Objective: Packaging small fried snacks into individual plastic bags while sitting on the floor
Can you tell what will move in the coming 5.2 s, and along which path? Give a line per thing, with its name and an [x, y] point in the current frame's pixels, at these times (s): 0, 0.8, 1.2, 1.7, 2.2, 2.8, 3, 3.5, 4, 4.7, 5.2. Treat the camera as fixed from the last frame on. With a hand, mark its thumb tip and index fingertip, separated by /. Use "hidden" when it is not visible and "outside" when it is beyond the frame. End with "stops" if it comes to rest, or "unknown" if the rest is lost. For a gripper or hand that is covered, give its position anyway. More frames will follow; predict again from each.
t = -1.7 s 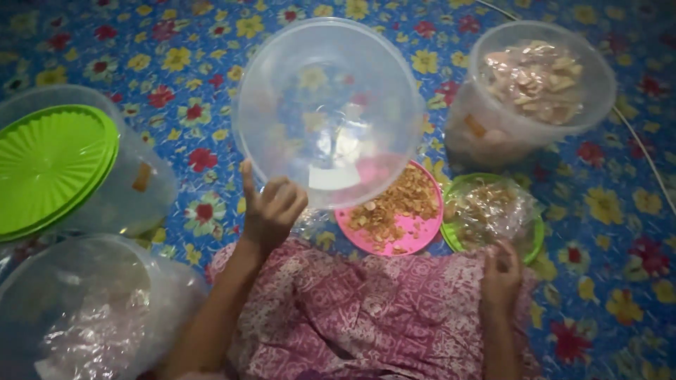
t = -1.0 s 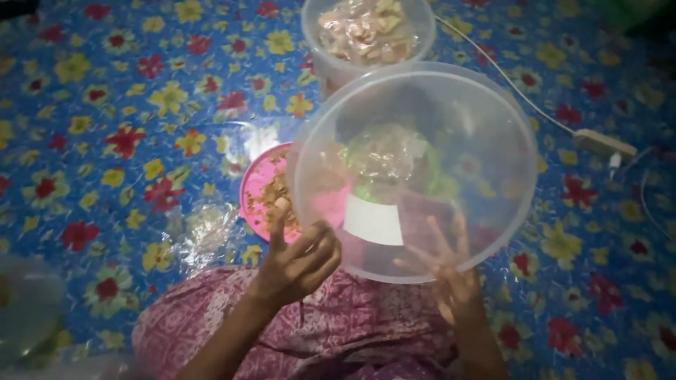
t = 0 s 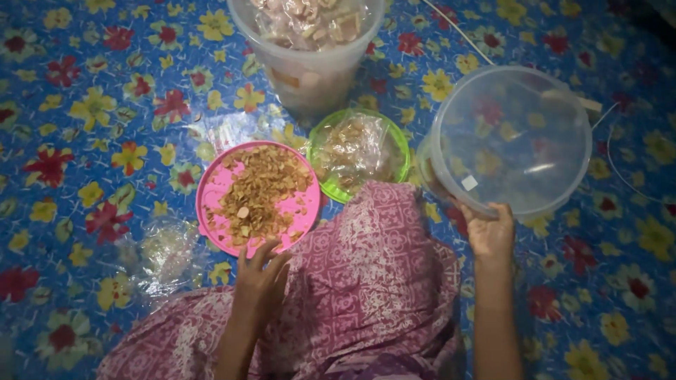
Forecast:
pink lid with fried snacks: [258, 198] [258, 198] [268, 201] [215, 208] [173, 221] [150, 227] stops
green lid holding snack bags: [359, 155] [359, 155] [366, 154] [336, 169] [288, 200] [266, 206] stops
small clear snack bag: hidden hidden hidden hidden hidden [274, 194] [273, 195] [262, 206] [262, 214] [249, 212] [247, 213]
left hand: [287, 264]/[290, 255] [281, 232]/[276, 227] [207, 205]/[201, 204] [151, 233]/[149, 232] [115, 266]/[111, 266] [127, 252]/[126, 259] [181, 242]/[180, 232] [269, 261]/[272, 249] [266, 274]/[270, 272] [243, 206]/[240, 206] [238, 203]/[238, 209]
right hand: [491, 204]/[492, 211] [385, 148]/[403, 135] [407, 143]/[406, 128] [373, 145]/[375, 144] [317, 166]/[319, 159] [282, 189]/[289, 179] [282, 189]/[286, 182] [278, 185]/[280, 174] [279, 195]/[277, 185] [255, 208]/[257, 201] [252, 204]/[257, 201]

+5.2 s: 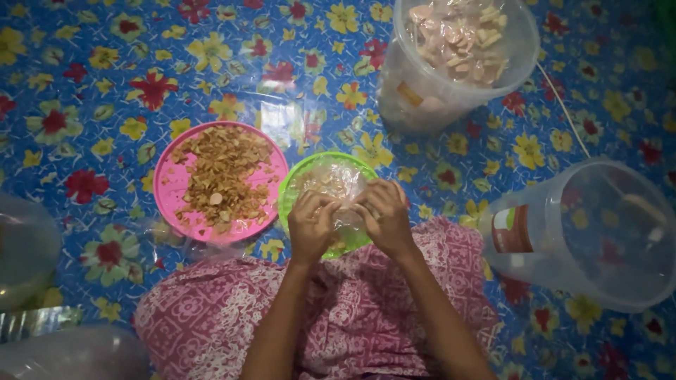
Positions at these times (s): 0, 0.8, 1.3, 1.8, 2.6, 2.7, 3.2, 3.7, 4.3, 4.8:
small clear snack bag: [343, 213] [348, 240] [374, 261] [587, 247] hidden hidden hidden hidden hidden hidden
small clear snack bag: hidden hidden hidden hidden hidden hidden [339, 196] [334, 203] [338, 211] [332, 207]
left hand: [338, 201]/[336, 207] [352, 233]/[347, 240] [369, 259]/[355, 265] [318, 229]/[313, 241] [314, 227]/[311, 233] [311, 227]/[310, 230] [312, 225]/[309, 226] [318, 228]/[309, 210] [334, 206]/[327, 184] [311, 198]/[308, 196]
right hand: [352, 207]/[356, 206] [351, 237]/[355, 232] [387, 262]/[392, 262] [639, 257]/[625, 252] [601, 201]/[610, 193] [528, 193]/[523, 186] [349, 189]/[357, 178] [348, 184]/[351, 181] [352, 193]/[351, 190] [362, 192]/[363, 184]

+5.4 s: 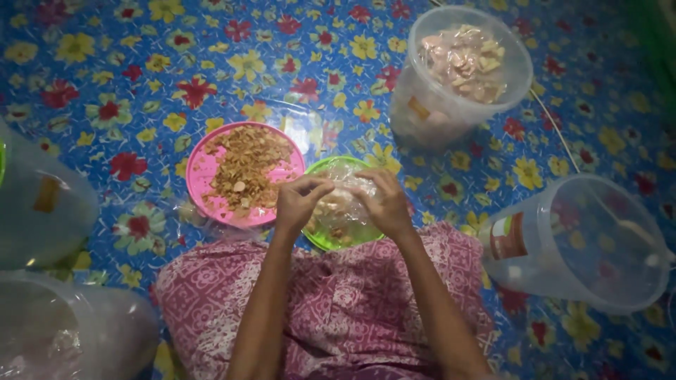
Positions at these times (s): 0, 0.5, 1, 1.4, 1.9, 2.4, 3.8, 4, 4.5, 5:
small clear snack bag: [341, 198] [343, 207] [347, 206] [347, 208] [349, 205] [389, 192] hidden hidden hidden hidden
left hand: [337, 186]/[331, 182] [346, 195]/[340, 195] [331, 192]/[325, 196] [347, 198]/[341, 199] [340, 189]/[337, 194] [312, 181]/[318, 189] [318, 214]/[320, 221] [320, 213]/[321, 211] [326, 213]/[325, 209] [322, 210]/[321, 205]
right hand: [351, 190]/[354, 177] [348, 200]/[356, 200] [366, 200]/[372, 202] [348, 206]/[353, 202] [362, 208]/[369, 208] [412, 197]/[414, 199] [628, 210]/[635, 193] [483, 190]/[482, 185] [369, 193]/[375, 186] [369, 177]/[368, 173]

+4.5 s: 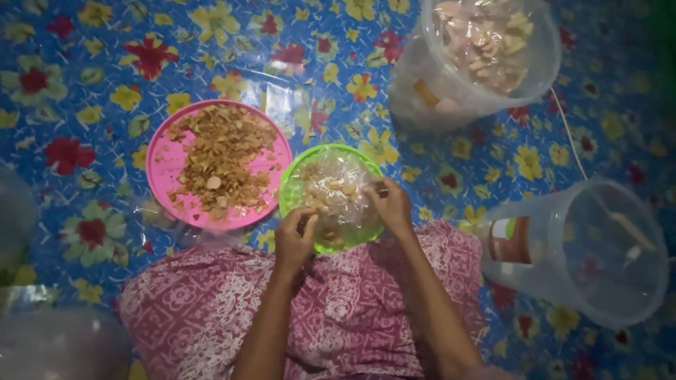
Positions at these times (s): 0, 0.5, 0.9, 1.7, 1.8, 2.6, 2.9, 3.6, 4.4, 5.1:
small clear snack bag: [349, 196] [347, 198] [346, 221] [351, 258] [353, 261] [350, 244] [349, 235] [363, 220] [596, 254] hidden
left hand: [316, 217]/[316, 213] [313, 215]/[311, 211] [344, 227]/[337, 213] [351, 254]/[339, 256] [351, 255]/[339, 258] [351, 240]/[339, 243] [344, 232]/[332, 235] [324, 214]/[318, 222] [312, 218]/[312, 230] [309, 220]/[307, 228]
right hand: [365, 191]/[371, 182] [368, 180]/[367, 176] [346, 222]/[348, 219] [359, 252]/[367, 250] [362, 256]/[372, 255] [357, 245]/[363, 241] [358, 235]/[364, 232] [392, 213]/[393, 213] [638, 258]/[638, 251] [491, 220]/[497, 212]

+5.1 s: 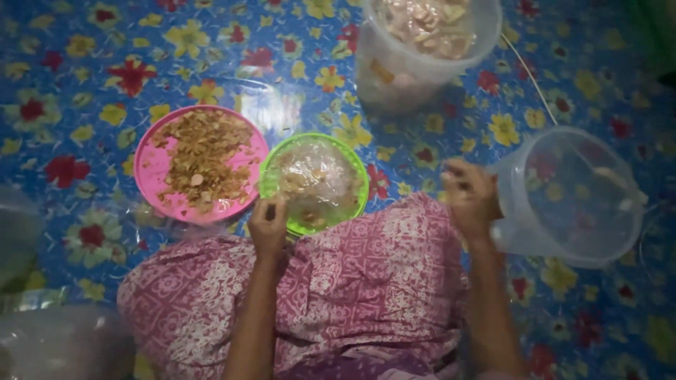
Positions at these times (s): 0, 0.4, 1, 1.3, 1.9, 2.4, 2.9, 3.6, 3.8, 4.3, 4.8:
small clear snack bag: hidden [305, 191] [291, 189] [297, 199] [302, 209] [309, 219] [317, 225] [392, 182] [527, 168] hidden hidden
left hand: [282, 200]/[281, 207] [281, 196]/[279, 203] [276, 184]/[266, 174] [288, 190]/[285, 186] [290, 200]/[289, 202] [294, 211]/[293, 213] [311, 217]/[310, 222] [280, 193]/[286, 196] [270, 193]/[276, 194] [275, 195]/[281, 197] [266, 197]/[272, 195]
right hand: [445, 172]/[448, 163] [320, 192]/[323, 182] [304, 190]/[303, 184] [305, 195]/[304, 190] [312, 204]/[316, 202] [326, 213]/[331, 210] [325, 222]/[330, 218] [418, 182]/[418, 185] [552, 172]/[554, 174] [592, 194]/[605, 183] [377, 177]/[375, 171]

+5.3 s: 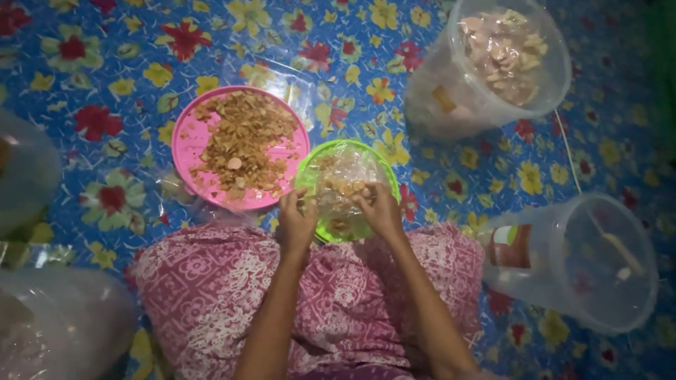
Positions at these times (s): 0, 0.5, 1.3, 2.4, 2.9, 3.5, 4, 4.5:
small clear snack bag: [340, 194] [341, 196] [345, 206] [358, 236] [359, 234] [361, 230] [463, 208] [626, 268]
left hand: [312, 203]/[306, 192] [323, 207]/[318, 194] [338, 206]/[331, 189] [359, 231]/[357, 232] [353, 225]/[348, 229] [353, 220]/[352, 223] [327, 206]/[333, 204] [326, 208]/[330, 211]
right hand: [354, 201]/[366, 186] [354, 201]/[365, 186] [353, 203]/[357, 200] [363, 235]/[366, 231] [376, 233]/[381, 231] [371, 230]/[375, 228] [478, 219]/[479, 215] [662, 281]/[665, 275]

